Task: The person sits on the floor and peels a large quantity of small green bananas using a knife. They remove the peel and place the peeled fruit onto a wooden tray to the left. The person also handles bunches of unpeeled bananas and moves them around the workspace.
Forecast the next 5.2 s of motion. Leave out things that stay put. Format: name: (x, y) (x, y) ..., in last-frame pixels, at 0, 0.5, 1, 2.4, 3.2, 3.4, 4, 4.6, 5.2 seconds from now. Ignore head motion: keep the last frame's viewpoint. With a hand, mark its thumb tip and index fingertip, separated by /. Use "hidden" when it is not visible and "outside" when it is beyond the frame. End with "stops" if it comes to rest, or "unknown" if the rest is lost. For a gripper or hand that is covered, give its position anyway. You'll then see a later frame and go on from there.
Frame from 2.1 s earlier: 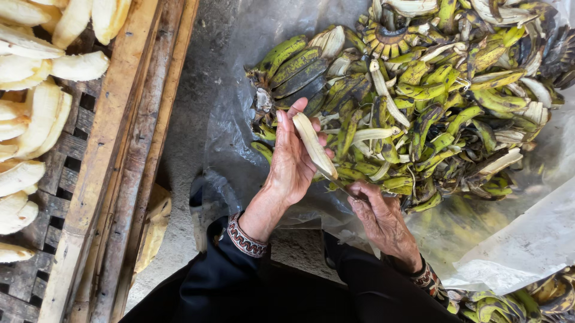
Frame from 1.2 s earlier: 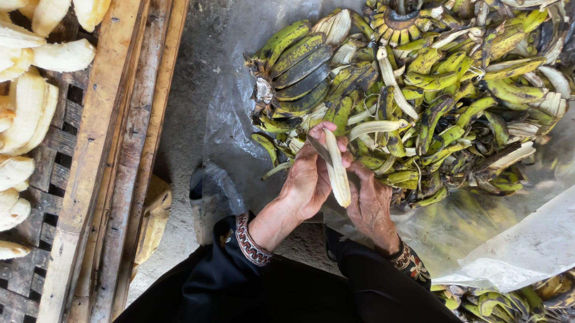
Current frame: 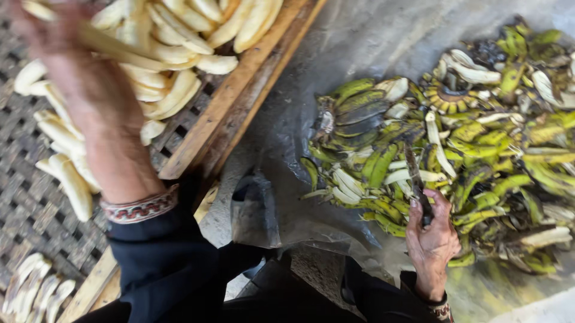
knife with dark handle: (417, 182) (422, 184) (405, 193) (423, 201) (415, 193) (405, 196) (446, 208) (460, 213) (389, 226)
small green banana: (351, 90) (366, 84) (342, 81) (379, 205) (374, 183) (376, 190) (385, 201) (369, 188) (364, 179)
green banana peel: hidden hidden hidden hidden hidden hidden hidden (445, 168) (448, 157)
left hand: (72, 30)/outside (375, 92)/(378, 59) (354, 85)/(350, 78) (400, 220)/(397, 192) (387, 187)/(381, 169) (393, 196)/(390, 178) (401, 206)/(394, 175) (374, 161)/(381, 147) (353, 142)/(369, 139)
right hand: (415, 205)/(433, 194) (422, 211)/(440, 199) (404, 214)/(415, 202) (431, 212)/(414, 207) (413, 217)/(413, 202) (398, 211)/(396, 208) (416, 208)/(420, 209) (467, 242)/(459, 210) (398, 242)/(398, 223)

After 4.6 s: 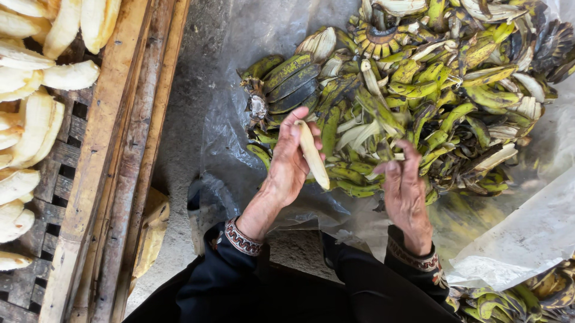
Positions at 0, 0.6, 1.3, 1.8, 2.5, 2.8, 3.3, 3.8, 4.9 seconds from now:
knife with dark handle: (392, 160) (335, 190) (316, 181) (314, 164) (345, 130) (345, 138) (366, 147) (361, 146) (351, 157)
small green banana: (313, 154) (303, 146) (318, 166) (324, 178) (238, 151) outside hidden hidden hidden
bunch of green bananas with dark patches: (281, 89) (281, 89) (281, 89) (281, 89) (281, 89) (281, 89) (281, 89) (280, 101) (269, 95)
green banana peel: (379, 112) (381, 98) stops
left hand: (299, 131)/(304, 112) (272, 116)/(289, 107) (293, 130)/(311, 130) (300, 139)/(322, 143) (235, 124)/(231, 109) outside (289, 79)/(285, 51) (280, 77)/(271, 66) (249, 132)/(261, 113)
right hand: (404, 187)/(391, 157) (347, 204)/(342, 185) (335, 192)/(337, 179) (329, 185)/(341, 168) (353, 158)/(361, 153) (352, 161)/(362, 144) (370, 166)/(381, 152) (367, 170)/(375, 156) (360, 182)/(364, 166)

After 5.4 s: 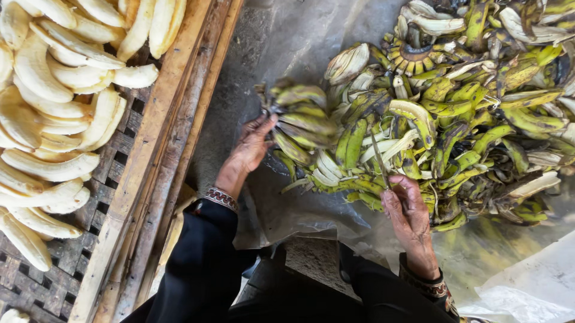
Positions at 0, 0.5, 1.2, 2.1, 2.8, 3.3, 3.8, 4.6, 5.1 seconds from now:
knife with dark handle: (381, 166) (381, 169) (373, 174) (357, 176) (387, 180) (446, 193) (374, 176) (436, 182) (445, 180)
small green banana: (292, 88) (271, 87) (239, 97) (339, 174) (357, 187) (300, 134) (352, 171) (376, 178) (364, 178)
bunch of green bananas with dark patches: (299, 121) (283, 125) (282, 119) stops
left hand: (276, 118)/(276, 118) (262, 106)/(264, 78) (227, 87)/(230, 79) (352, 177)/(351, 167) (367, 203)/(361, 177) (301, 131)/(305, 123) (358, 172)/(349, 161) (374, 196)/(367, 154) (370, 190)/(372, 167)
right hand: (387, 196)/(391, 181) (386, 196)/(391, 180) (379, 194)/(382, 177) (362, 192)/(377, 162) (397, 193)/(384, 183) (441, 200)/(428, 196) (371, 183)/(373, 179) (399, 190)/(403, 186) (402, 192)/(402, 185)

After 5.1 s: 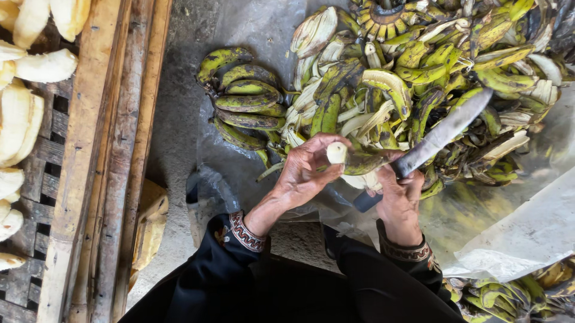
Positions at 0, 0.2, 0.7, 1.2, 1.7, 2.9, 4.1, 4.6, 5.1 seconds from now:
knife with dark handle: (422, 151) (420, 148) (347, 184) (333, 184) (320, 177) (326, 154) (353, 141) (355, 172) (316, 134)
small green banana: (339, 158) (339, 160) (309, 143) (312, 146) (322, 161) (309, 158) hidden hidden hidden
small green banana: (222, 59) (222, 59) (222, 59) (222, 59) (222, 59) (222, 59) (228, 57) (224, 67) (279, 134)
bunch of green bananas with dark patches: (244, 100) (244, 100) (244, 100) (244, 100) (244, 100) (244, 100) (239, 99) (236, 165) (236, 165)
green banana peel: (364, 166) (370, 153) (345, 120) (345, 120) (345, 120) hidden hidden hidden hidden
left hand: (346, 170)/(346, 145) (341, 160)/(340, 134) (282, 116)/(296, 101) (287, 117)/(304, 107) (302, 127)/(320, 124) (318, 139)/(318, 129) (227, 68)/(215, 43) (224, 57)/(226, 59) (297, 133)/(295, 117)
right hand: (380, 168)/(379, 160) (390, 159)/(388, 157) (358, 201)/(350, 184) (352, 204)/(347, 187) (342, 195)/(343, 179) (332, 164)/(337, 151) (359, 164)/(367, 146) (353, 167)/(351, 149) (330, 154)/(339, 114)

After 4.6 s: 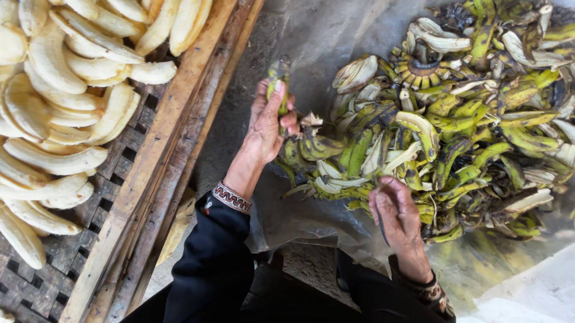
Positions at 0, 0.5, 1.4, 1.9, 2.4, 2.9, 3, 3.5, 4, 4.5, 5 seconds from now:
knife with dark handle: (379, 202) (353, 161) (401, 179) (379, 167) (388, 190) (377, 168) (376, 170) (417, 164) (417, 172) (433, 176) (379, 175)
small green banana: (279, 94) (322, 157) (337, 170) (350, 171) (315, 143) (361, 175) (364, 178) (372, 185) (372, 190) (363, 182) (358, 170)
left hand: (280, 86)/(279, 88) (337, 159)/(336, 145) (359, 178)/(343, 161) (366, 181)/(361, 174) (303, 130)/(317, 131) (366, 188)/(357, 168) (365, 189)/(361, 170) (375, 204)/(367, 177) (365, 201)/(373, 180) (378, 195)/(372, 170) (355, 168)/(354, 137)
right hand: (378, 197)/(378, 180) (363, 181)/(377, 147) (411, 186)/(399, 179) (361, 193)/(364, 182) (382, 220)/(380, 218) (374, 183)/(381, 170) (375, 183)/(382, 168) (387, 180)/(384, 175) (394, 191)/(388, 182) (412, 181)/(411, 182) (369, 200)/(372, 186)

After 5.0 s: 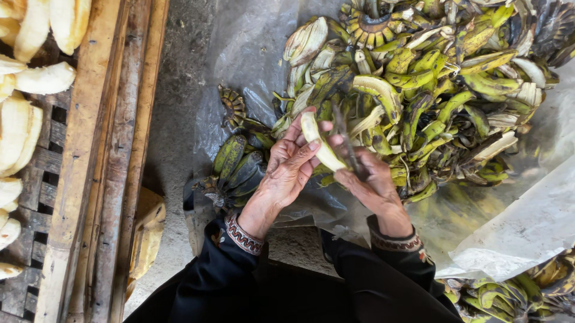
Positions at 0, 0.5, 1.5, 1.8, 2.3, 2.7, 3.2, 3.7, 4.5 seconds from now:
knife with dark handle: (347, 145) (376, 150) (348, 177) (339, 185) (322, 180) (313, 169) (317, 161) (320, 155) (359, 133)
small green banana: (321, 144) (330, 162) (302, 139) (303, 142) (307, 152) (315, 162) (323, 167) (319, 168) outside
left hand: (317, 143)/(314, 109) (343, 182)/(341, 129) (270, 110)/(289, 102) (272, 113)/(291, 106) (281, 121)/(299, 120) (290, 127)/(309, 127) (296, 132)/(318, 134) (292, 138)/(312, 139) outside
right hand: (340, 173)/(341, 158) (351, 164)/(348, 166) (355, 193)/(346, 173) (347, 200)/(341, 180) (336, 194)/(335, 179) (333, 184)/(335, 170) (334, 180)/(341, 166) (330, 176)/(337, 158) (361, 152)/(374, 140)

